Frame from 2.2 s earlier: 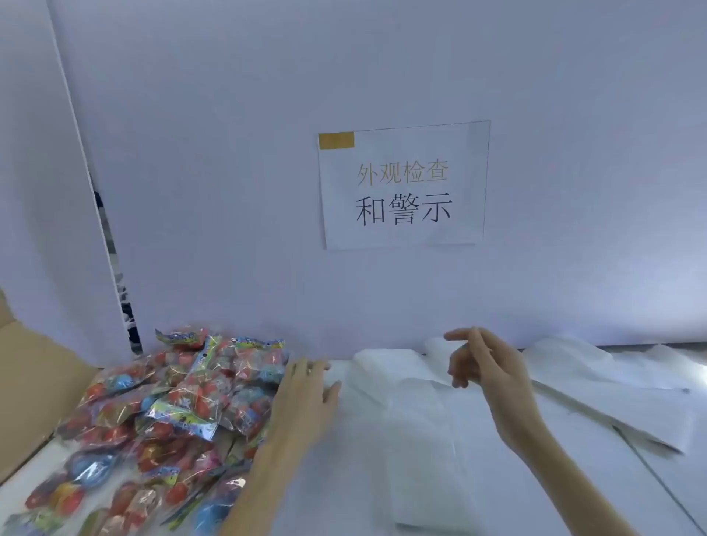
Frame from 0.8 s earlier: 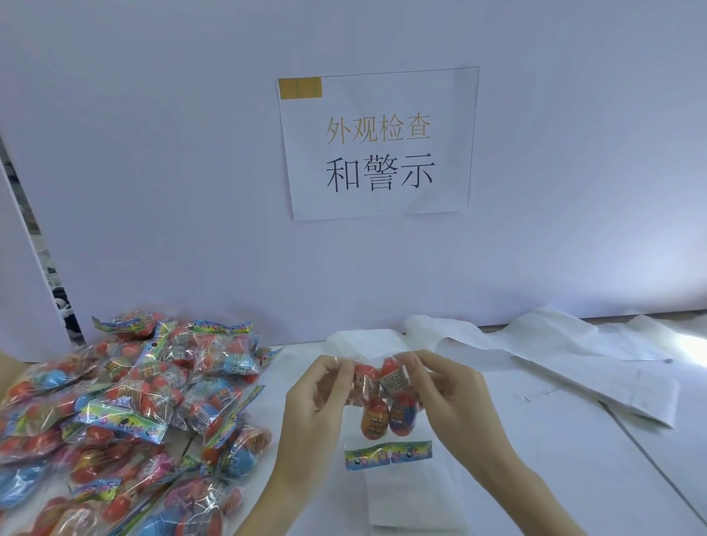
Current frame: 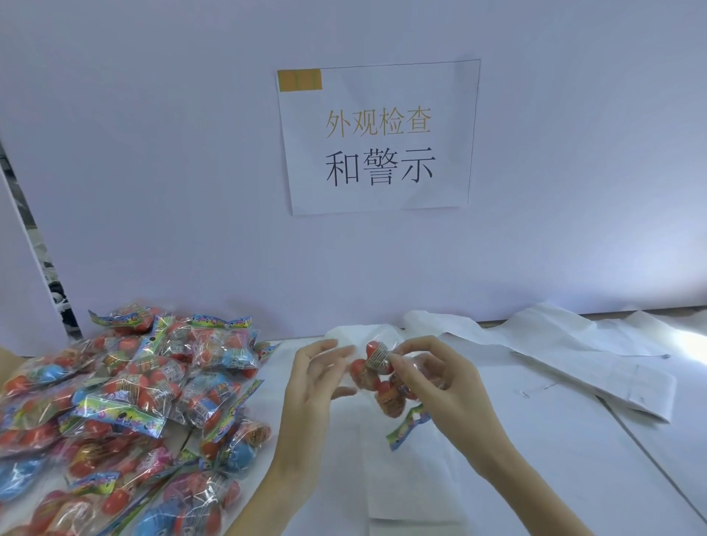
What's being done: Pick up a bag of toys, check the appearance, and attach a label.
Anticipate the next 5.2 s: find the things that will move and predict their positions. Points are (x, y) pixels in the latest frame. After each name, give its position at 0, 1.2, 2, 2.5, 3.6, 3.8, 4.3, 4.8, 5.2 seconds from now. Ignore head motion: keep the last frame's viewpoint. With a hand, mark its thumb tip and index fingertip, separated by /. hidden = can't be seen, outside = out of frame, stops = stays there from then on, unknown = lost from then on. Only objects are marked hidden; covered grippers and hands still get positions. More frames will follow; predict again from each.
clear bag of red toy eggs: (390, 389) (379, 389) (366, 358) (382, 387) (377, 366) (389, 392) (376, 376) (364, 354) (360, 358)
left hand: (349, 351)/(346, 344) (334, 356)/(340, 367) (348, 355)/(349, 356) (347, 355)/(359, 369) (332, 361)/(340, 371) (351, 358)/(361, 358) (352, 359)/(362, 339) (338, 345)/(355, 355) (332, 350)/(359, 360)
right hand: (394, 359)/(394, 362) (395, 352)/(378, 363) (402, 350)/(382, 357) (420, 341)/(389, 359) (423, 341)/(404, 343) (414, 345)/(399, 361) (418, 343)/(393, 346) (403, 374)/(399, 313) (399, 371)/(385, 370)

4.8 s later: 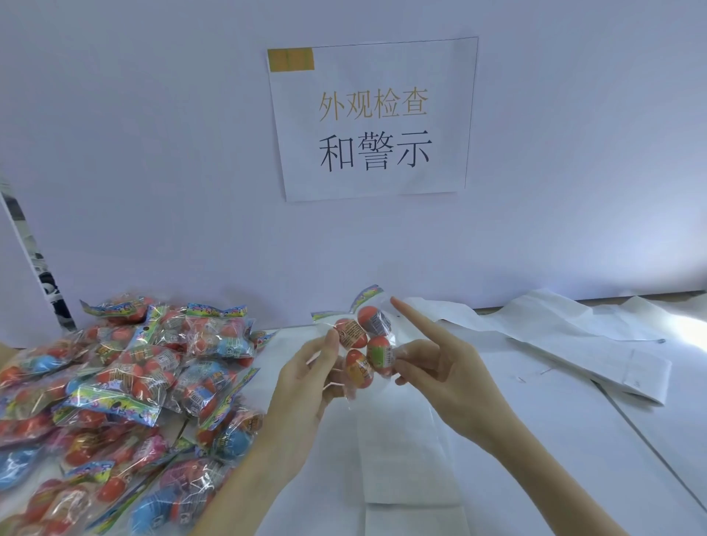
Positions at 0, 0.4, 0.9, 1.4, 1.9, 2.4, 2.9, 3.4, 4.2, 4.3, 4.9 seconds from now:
clear bag of red toy eggs: (360, 340) (356, 345) (360, 338) (340, 354) (342, 344) (306, 337) (346, 355) (341, 355) stops
long white strip of label backing paper: (407, 448) (407, 448) (407, 448) (407, 448) (407, 448) (399, 441) (402, 404) (393, 402) (391, 403) (392, 402) (383, 403)
left hand: (333, 332)/(351, 342) (328, 337)/(355, 347) (356, 351)/(329, 316) (337, 339)/(364, 333) (363, 349)/(322, 313) (325, 359)/(349, 359) (381, 380)/(379, 391) (367, 369)/(377, 381) (356, 367)/(378, 382) (356, 367)/(379, 385) (353, 362)/(374, 379)
right hand: (399, 360)/(395, 299) (395, 358)/(381, 356) (395, 356)/(406, 357) (369, 370)/(367, 328) (386, 355)/(384, 373) (388, 471)/(381, 406) (389, 378)/(392, 380) (393, 369)/(384, 366) stops

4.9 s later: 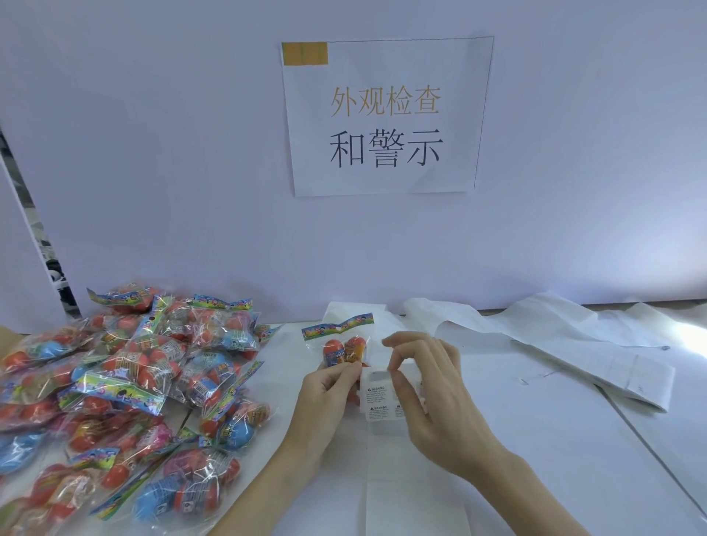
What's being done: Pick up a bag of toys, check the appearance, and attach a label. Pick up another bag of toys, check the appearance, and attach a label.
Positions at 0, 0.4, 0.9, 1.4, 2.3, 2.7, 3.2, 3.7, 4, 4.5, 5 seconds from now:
clear bag of red toy eggs: (342, 353) (338, 346) (357, 353) (353, 356) (360, 350) (385, 341) hidden hidden hidden hidden hidden
clear bag of red and blue toy eggs: (223, 328) (223, 328) (223, 328) (223, 328) (223, 328) (223, 328) (223, 328) (249, 334) (276, 339) (392, 369) (397, 385)
long white strip of label backing paper: (389, 399) (407, 446) stops
small white warning label: (378, 377) (412, 331) (377, 379) (377, 376) (384, 373) hidden hidden hidden hidden hidden hidden
left hand: (357, 358)/(378, 376) (351, 352)/(349, 334) (360, 374)/(369, 340) (371, 370)/(365, 337) (379, 366)/(351, 313) (359, 347)/(328, 303) (288, 369)/(262, 329) (281, 370)/(267, 336) (279, 367)/(284, 347) (384, 383)/(379, 343) (374, 363)/(380, 353)
right hand: (401, 370)/(392, 366) (419, 342)/(423, 342) (390, 376)/(394, 339) (400, 366)/(403, 341) (379, 369)/(380, 378) (407, 349)/(396, 362) (506, 311)/(465, 267) (414, 360)/(387, 344) (415, 360)/(389, 345) (399, 348)/(385, 345) (404, 349)/(393, 368)

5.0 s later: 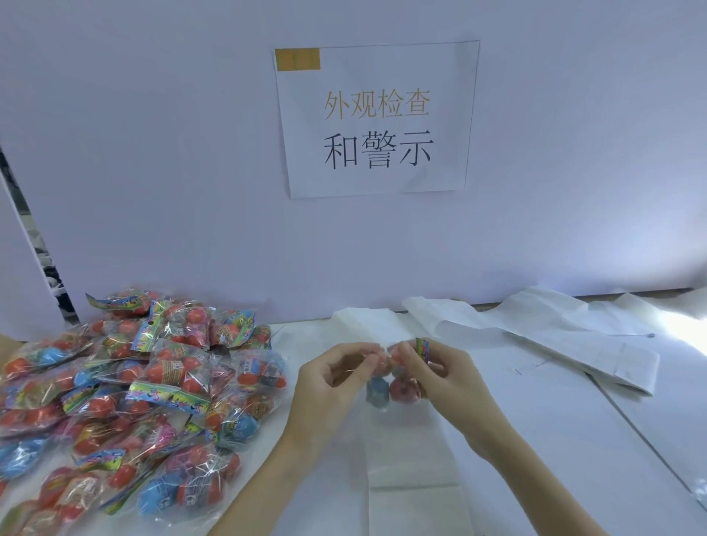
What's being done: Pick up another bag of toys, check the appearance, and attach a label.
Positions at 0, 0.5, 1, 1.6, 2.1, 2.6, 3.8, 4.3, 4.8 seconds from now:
clear bag of red and blue toy eggs: (395, 376) (393, 369) (393, 384) (386, 379) (386, 372) (380, 374) (381, 362) (372, 370) (354, 356)
left hand: (372, 357)/(378, 347) (361, 343)/(370, 339) (378, 352)/(380, 370) (358, 347)/(358, 370) (350, 348)/(357, 339) (351, 338)/(360, 354) (357, 358)/(362, 340) (347, 342)/(347, 351) (343, 338)/(324, 313)
right hand: (401, 343)/(391, 362) (410, 337)/(388, 351) (413, 351)/(403, 369) (397, 348)/(394, 370) (394, 366)/(389, 354) (412, 340)/(377, 364) (403, 344)/(412, 330) (400, 349)/(378, 355) (389, 365)/(378, 365)

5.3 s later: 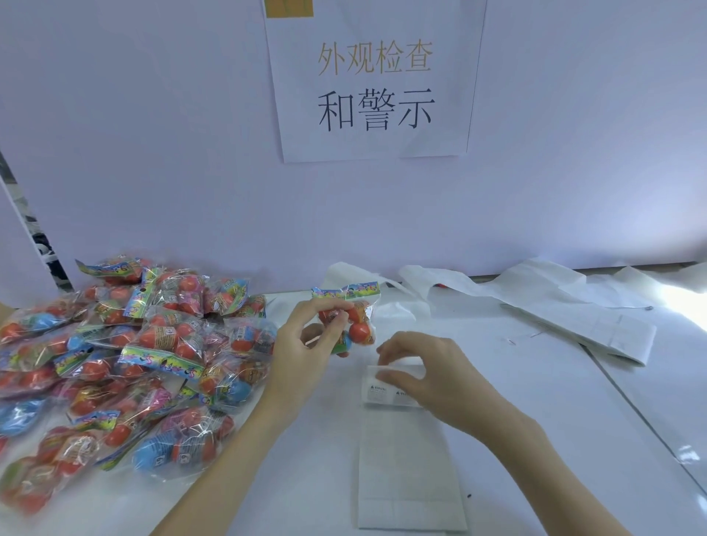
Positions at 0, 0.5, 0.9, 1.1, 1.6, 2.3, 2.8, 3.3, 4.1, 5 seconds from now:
clear bag of red and blue toy eggs: (347, 322) (359, 330) (343, 325) (342, 319) (348, 321) (355, 322) (356, 324) (324, 304) (360, 321) (364, 319)
long white strip of label backing paper: (394, 389) (395, 363) (380, 347) (378, 349) (371, 355) (374, 359) (374, 361) (373, 406) stops
small white warning label: hidden hidden hidden hidden hidden hidden (376, 339) (416, 302) (383, 340) (381, 334)
left hand: (343, 315)/(347, 304) (384, 349)/(380, 329) (344, 312)/(347, 327) (354, 314)/(353, 318) (359, 327)/(362, 331) (364, 328)/(370, 335) (363, 328)/(369, 337) (322, 304)/(328, 292) (373, 335)/(361, 308) (371, 327)/(361, 303)
right hand: (379, 369)/(382, 362) (397, 322)/(389, 330) (396, 332)/(393, 315) (395, 331)/(394, 327) (389, 333)/(381, 323) (387, 335)/(384, 331) (388, 334)/(380, 335) (423, 308)/(419, 297) (383, 339)/(393, 301) (401, 316)/(391, 330)

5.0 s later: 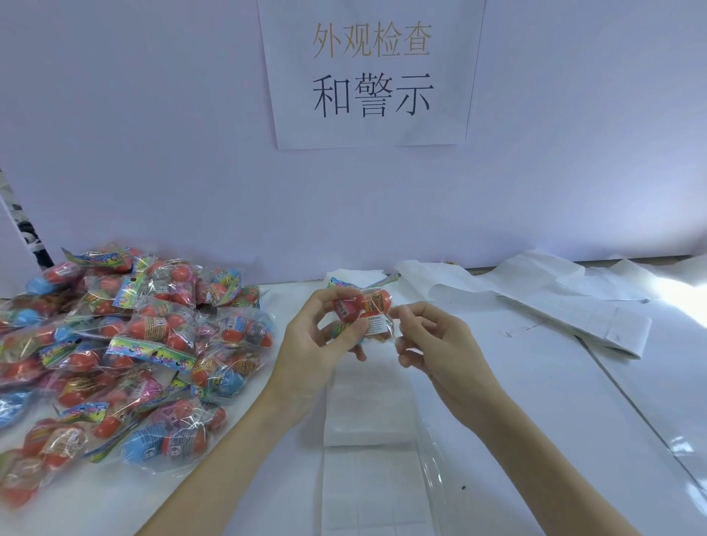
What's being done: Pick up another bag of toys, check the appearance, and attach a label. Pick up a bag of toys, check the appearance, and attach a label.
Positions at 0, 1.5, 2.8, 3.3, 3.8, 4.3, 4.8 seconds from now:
clear bag of red and blue toy eggs: (245, 327) (245, 327) (371, 345) (369, 346) (369, 342) (372, 330) (364, 351)
left hand: (366, 318)/(357, 294) (280, 334)/(269, 300) (343, 314)/(332, 338) (347, 314)/(336, 336) (343, 310)/(344, 326) (337, 311)/(334, 331) (345, 309)/(344, 323)
right hand: (397, 308)/(387, 322) (475, 268)/(449, 254) (403, 310)/(400, 334) (398, 310)/(395, 326) (404, 309)/(385, 320) (397, 304)/(388, 302) (397, 306)/(367, 317)

